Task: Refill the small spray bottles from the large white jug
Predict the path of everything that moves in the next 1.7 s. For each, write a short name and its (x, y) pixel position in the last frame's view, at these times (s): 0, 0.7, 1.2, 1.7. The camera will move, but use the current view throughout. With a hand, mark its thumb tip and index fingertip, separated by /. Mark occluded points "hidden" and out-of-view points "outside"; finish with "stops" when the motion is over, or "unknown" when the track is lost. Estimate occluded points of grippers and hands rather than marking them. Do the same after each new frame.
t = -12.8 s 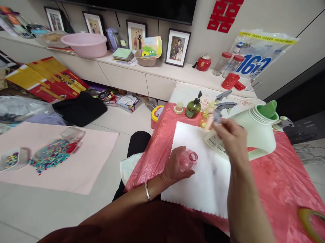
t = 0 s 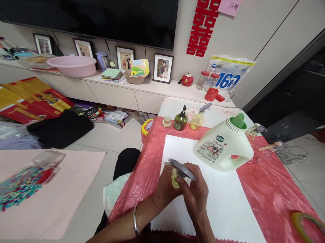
grey and green spray head: (182, 169) (180, 172) (219, 181) (203, 166)
left hand: (190, 182)/(186, 177) (189, 179)/(187, 174) (188, 186)/(179, 165) (188, 186)/(179, 165)
right hand: (179, 176)/(181, 167) (179, 176)/(180, 168) (212, 180)/(212, 162) (209, 171)/(208, 165)

